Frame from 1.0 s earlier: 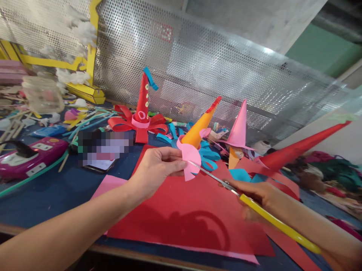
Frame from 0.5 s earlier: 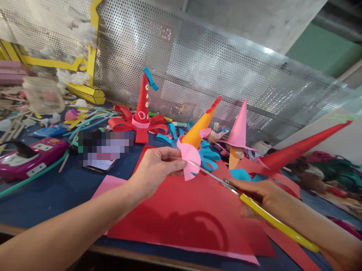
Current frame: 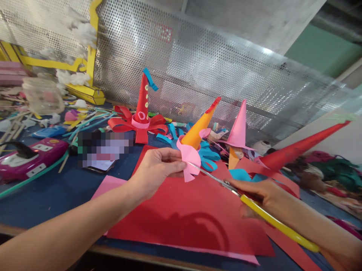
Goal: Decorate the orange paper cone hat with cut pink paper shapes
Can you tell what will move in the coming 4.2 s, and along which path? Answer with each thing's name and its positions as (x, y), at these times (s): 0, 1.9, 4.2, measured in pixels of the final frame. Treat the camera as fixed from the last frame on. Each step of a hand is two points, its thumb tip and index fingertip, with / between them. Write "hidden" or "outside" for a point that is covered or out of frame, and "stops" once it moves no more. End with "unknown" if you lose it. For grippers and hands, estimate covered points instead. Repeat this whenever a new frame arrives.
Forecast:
yellow-handled scissors: (245, 199) (242, 194) (222, 189)
small pink paper cutout: (191, 162) (190, 166) (182, 152)
left hand: (190, 164)/(186, 160) (186, 163)/(185, 169) (186, 157)/(177, 157)
right hand: (233, 211)/(218, 190) (246, 216)/(229, 200) (216, 195)/(195, 185)

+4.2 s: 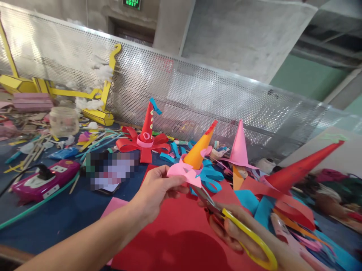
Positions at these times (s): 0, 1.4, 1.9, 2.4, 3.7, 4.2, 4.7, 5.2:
yellow-handled scissors: (225, 213) (224, 220) (221, 221) (219, 221) (218, 224) (218, 224) (219, 225) hidden
small pink paper cutout: (184, 174) (186, 180) (187, 180) (188, 180) (191, 179) (191, 180) (191, 182) (187, 183)
left hand: (188, 179)/(181, 179) (186, 184)/(187, 182) (187, 183)/(185, 186) (188, 184)/(187, 186) (188, 175)/(185, 182) (189, 177)/(184, 184) (190, 180)/(183, 187) (186, 179)/(183, 182)
right hand: (220, 219)/(199, 208) (216, 226)/(197, 218) unknown

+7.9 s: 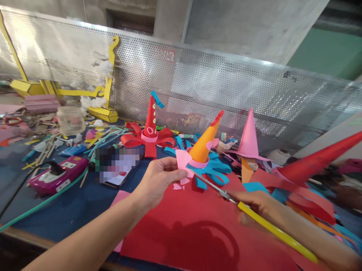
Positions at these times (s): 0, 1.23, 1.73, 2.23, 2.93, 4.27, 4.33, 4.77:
yellow-handled scissors: hidden hidden (240, 208) (239, 206) (216, 165) (208, 164) (209, 162) (210, 169)
left hand: (191, 173)/(189, 172) (191, 176)/(190, 175) (192, 176)/(190, 172) (193, 175)/(188, 173) (188, 173)/(183, 171) (187, 175)/(178, 170) stops

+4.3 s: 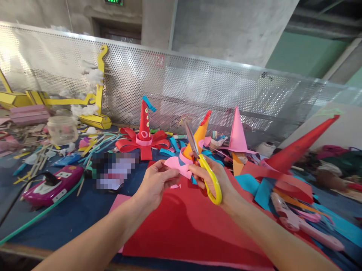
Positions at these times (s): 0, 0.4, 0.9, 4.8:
yellow-handled scissors: (201, 159) (202, 165) (203, 167) hidden
small pink paper cutout: (179, 167) (179, 166) (180, 167) (186, 182)
left hand: (180, 172)/(171, 168) (179, 171)/(171, 168) (181, 170)/(174, 171) (186, 183)/(191, 184)
right hand: (189, 166)/(189, 157) (189, 174)/(189, 162) (189, 175)/(190, 166) unknown

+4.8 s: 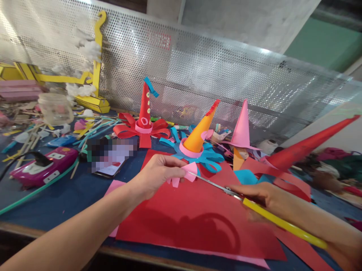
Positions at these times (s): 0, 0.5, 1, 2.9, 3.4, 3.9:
yellow-handled scissors: hidden hidden (248, 203) (241, 192) (238, 194) (235, 197)
small pink paper cutout: (186, 173) (186, 174) (187, 175) (181, 174) (182, 161) (184, 165)
left hand: (186, 174)/(191, 175) (185, 175)/(191, 174) (185, 176)/(192, 176) (184, 176)/(184, 170) (181, 164)/(180, 161) (184, 159)/(179, 159)

